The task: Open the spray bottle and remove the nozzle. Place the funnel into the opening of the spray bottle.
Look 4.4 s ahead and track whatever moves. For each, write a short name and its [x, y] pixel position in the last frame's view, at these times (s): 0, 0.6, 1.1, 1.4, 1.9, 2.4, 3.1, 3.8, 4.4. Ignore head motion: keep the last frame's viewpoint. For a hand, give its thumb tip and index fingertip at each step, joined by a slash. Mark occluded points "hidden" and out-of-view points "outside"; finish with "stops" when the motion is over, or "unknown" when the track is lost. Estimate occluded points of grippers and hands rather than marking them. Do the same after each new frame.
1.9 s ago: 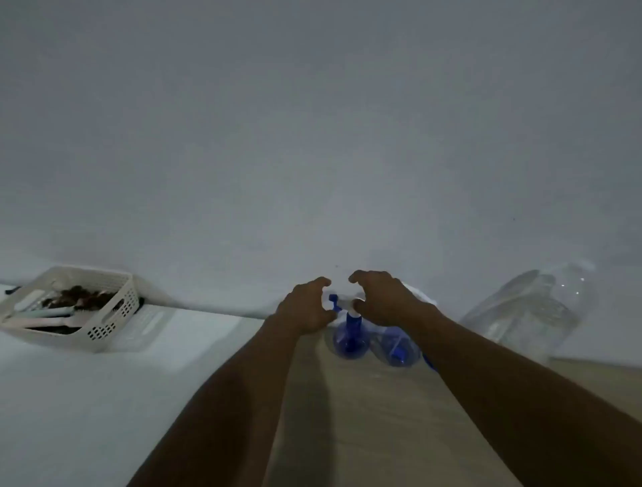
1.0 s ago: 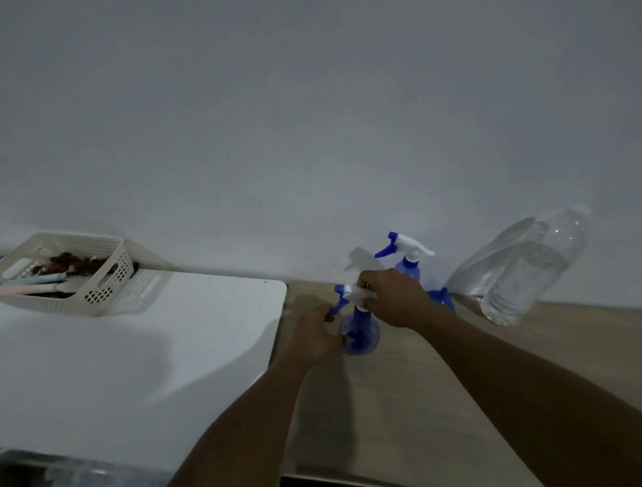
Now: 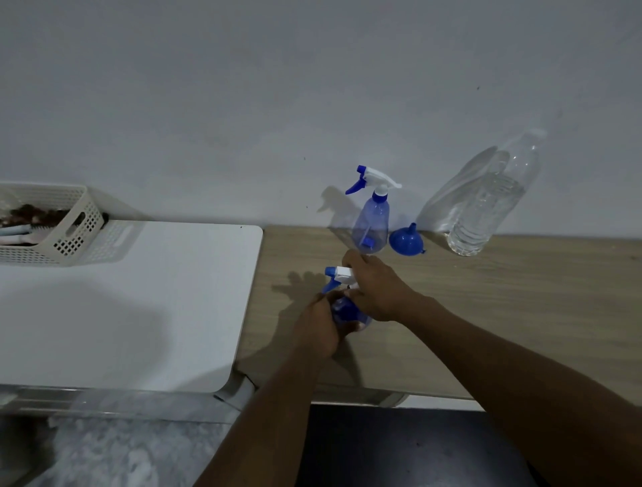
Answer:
blue spray bottle: [348, 308] [348, 310] [350, 310] [350, 311] [350, 310] [353, 305] [353, 304] [354, 289] [355, 285]
white and blue spray nozzle: [341, 276] [343, 270] [345, 269] [344, 270] [343, 269] [380, 190] [396, 331] [396, 336] [396, 336]
left hand: [364, 327]/[348, 297] [366, 325]/[348, 300] [364, 326]/[345, 296] [366, 326]/[346, 298] [369, 328]/[348, 296] [367, 325]/[347, 292] [365, 324]/[344, 292] [365, 309]/[347, 280] [366, 303]/[348, 274]
right hand: [347, 291]/[344, 272] [349, 295]/[345, 263] [343, 295]/[346, 261] [345, 295]/[347, 263] [348, 305]/[343, 268] [385, 212]/[391, 207] [407, 344]/[398, 317] [398, 253]/[400, 224] [402, 247]/[406, 225]

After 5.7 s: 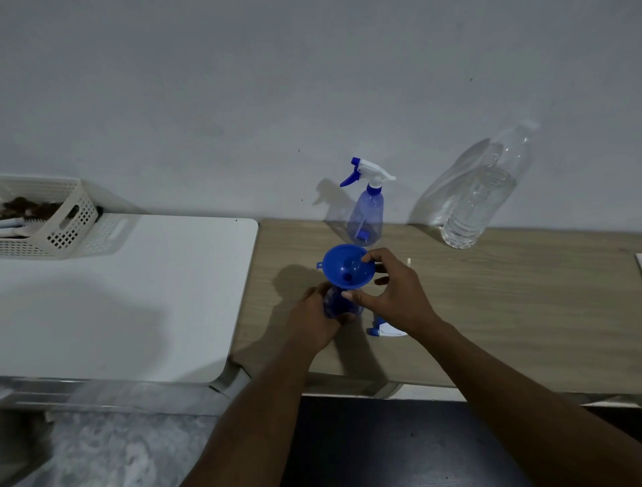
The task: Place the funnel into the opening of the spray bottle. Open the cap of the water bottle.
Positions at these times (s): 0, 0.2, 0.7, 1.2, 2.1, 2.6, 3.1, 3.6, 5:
clear plastic water bottle: [488, 188] [488, 188] [488, 188] [488, 188] [512, 244] [515, 263] [504, 261] [506, 261] [495, 258]
white bottle cap: [530, 125] [530, 125] [530, 125] [530, 125] [557, 181] [555, 195] [553, 189] [566, 177] [511, 324]
left hand: [353, 317]/[338, 291] [352, 317]/[331, 283] [349, 317]/[316, 292] [485, 292]/[468, 284] [543, 243]/[484, 214] [539, 271]/[488, 241] [551, 270]/[494, 243] [551, 271]/[492, 238] [429, 198]/[400, 192]
right hand: [345, 295]/[362, 263] [346, 300]/[364, 259] [392, 286]/[406, 257] [504, 182]/[515, 169] [541, 184]/[546, 178] [543, 210]/[535, 198] [540, 203]/[542, 186] [563, 186]/[547, 171] [486, 268]/[490, 235]

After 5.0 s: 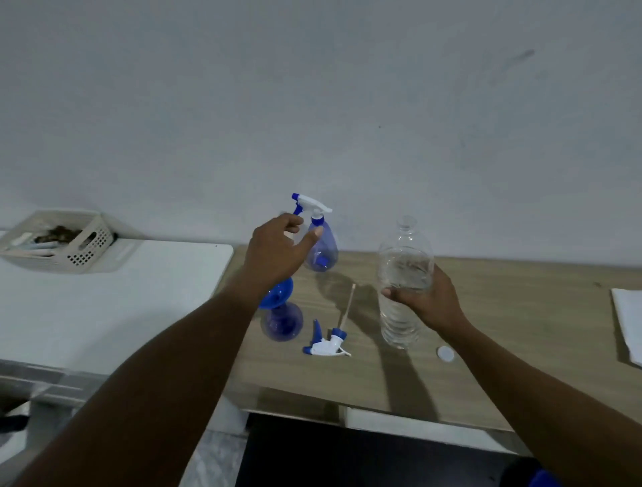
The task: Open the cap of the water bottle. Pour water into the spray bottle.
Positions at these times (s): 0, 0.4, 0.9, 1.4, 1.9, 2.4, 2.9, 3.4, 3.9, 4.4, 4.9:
blue spray bottle: [282, 319] [282, 319] [282, 319] [282, 319] [282, 319] [337, 299] [319, 294] [265, 295] [265, 302] [271, 304] [290, 311]
blue funnel: [278, 293] [278, 293] [278, 293] [278, 293] [278, 293] [278, 293] [278, 293] [278, 293] [249, 336] [280, 316] [261, 263]
clear plastic water bottle: [404, 284] [361, 280] [343, 287] [360, 273] [381, 274] [388, 274] [381, 273] stops
left hand: [319, 228]/[305, 223] [250, 286]/[230, 268] [276, 308]/[258, 280] [289, 320]/[271, 287] [319, 303]/[313, 268] [329, 294]/[334, 269] [314, 308]/[310, 276] [267, 300]/[259, 301] [266, 308]/[254, 307] [270, 312]/[257, 307] [287, 316]/[277, 305]
right hand: [384, 292]/[402, 263] [351, 290]/[370, 253] [338, 300]/[355, 263] [354, 284]/[380, 253] [370, 290]/[405, 255] [376, 297]/[409, 266] [370, 293]/[406, 263] [362, 325]/[411, 310] [257, 350]/[263, 314] [277, 318]/[290, 292] [266, 282]/[286, 268]

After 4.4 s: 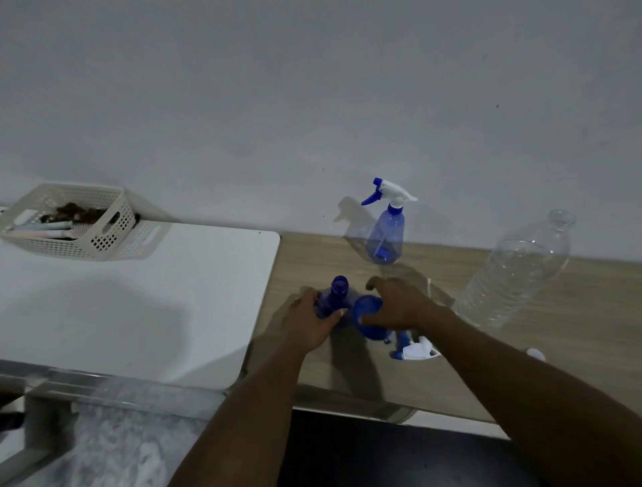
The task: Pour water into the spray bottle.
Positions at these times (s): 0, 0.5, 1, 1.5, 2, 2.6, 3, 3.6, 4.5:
blue spray bottle: [335, 300] [363, 310] [367, 312] [370, 317] [369, 320] [403, 330] [412, 330] [397, 338] [377, 341]
blue funnel: [370, 317] [360, 258] [376, 263] [376, 273] [369, 278] [375, 286] stops
clear plastic water bottle: [514, 273] [514, 273] [514, 273] [514, 273] [514, 273] [514, 273] [513, 279] [488, 292] [488, 302]
left hand: [347, 311]/[325, 304] [368, 316]/[346, 301] [371, 315]/[345, 301] [370, 315]/[345, 300] [369, 317]/[340, 297] [385, 340]/[350, 296] [380, 340]/[362, 305] stops
right hand: [361, 318]/[367, 289] [358, 280]/[380, 265] [370, 289]/[393, 274] [375, 299]/[394, 281] [371, 308]/[387, 270] [479, 307]/[541, 295] [479, 277]/[522, 259] [459, 308]/[464, 254] [463, 315]/[450, 262]

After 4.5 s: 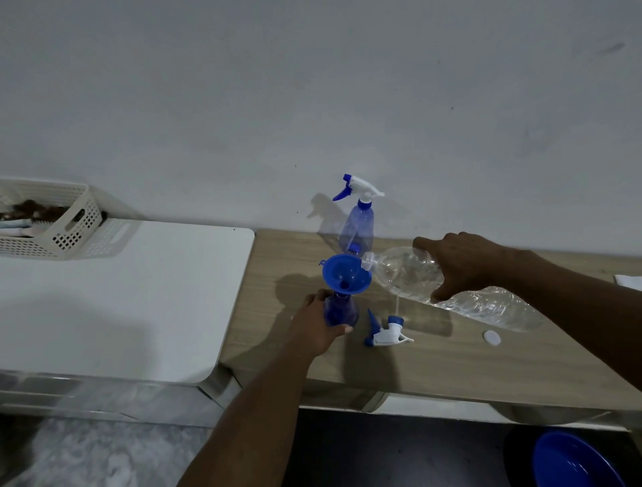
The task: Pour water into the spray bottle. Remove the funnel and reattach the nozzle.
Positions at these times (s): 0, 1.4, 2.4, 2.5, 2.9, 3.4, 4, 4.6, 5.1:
clear plastic water bottle: [446, 284] [447, 280] [449, 258] [452, 262] [460, 264] stops
right hand: [427, 299]/[415, 250] [431, 294]/[416, 248] [427, 265]/[466, 239] [427, 266]/[470, 245] [437, 271]/[483, 251] [437, 290]/[483, 277] [322, 292]/[352, 243] [322, 286]/[350, 240] [329, 286]/[349, 241]

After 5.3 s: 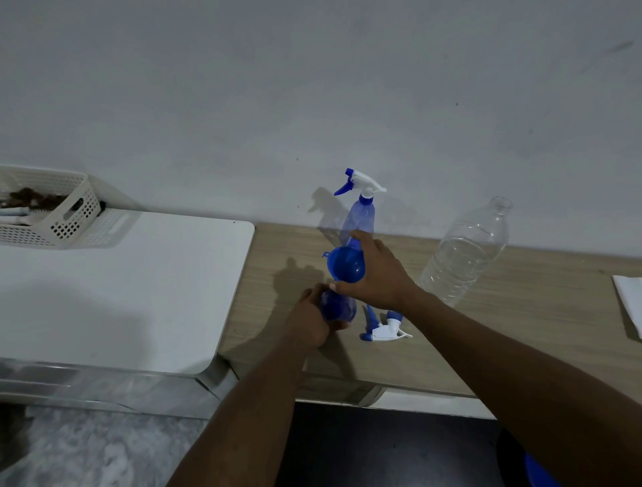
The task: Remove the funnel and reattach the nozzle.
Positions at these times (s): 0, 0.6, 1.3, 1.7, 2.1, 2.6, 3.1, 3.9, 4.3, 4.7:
blue spray bottle: [338, 304] [326, 302] [322, 301] [324, 301] [327, 305] [331, 310] stops
white and blue spray nozzle: [385, 329] [385, 329] [385, 329] [385, 329] [382, 332] [384, 247] [362, 229] [331, 267] [320, 272] [320, 276]
blue funnel: [346, 264] [349, 266] [355, 282] [356, 294] [356, 294] [356, 294] [356, 294] [356, 294] hidden hidden
left hand: [345, 322]/[326, 289] [335, 322]/[322, 294] [333, 325]/[314, 292] [333, 325]/[315, 292] [337, 328]/[319, 295] [344, 337]/[323, 299] [342, 334]/[323, 297] [346, 336]/[326, 297] stops
right hand: [331, 288]/[348, 239] [345, 279]/[344, 249] [346, 301]/[365, 279] [368, 319]/[376, 294] [376, 341]/[376, 320] [380, 235]/[382, 244] [366, 215]/[361, 221] [336, 266]/[334, 271] [328, 277]/[317, 270] [334, 299]/[316, 260]

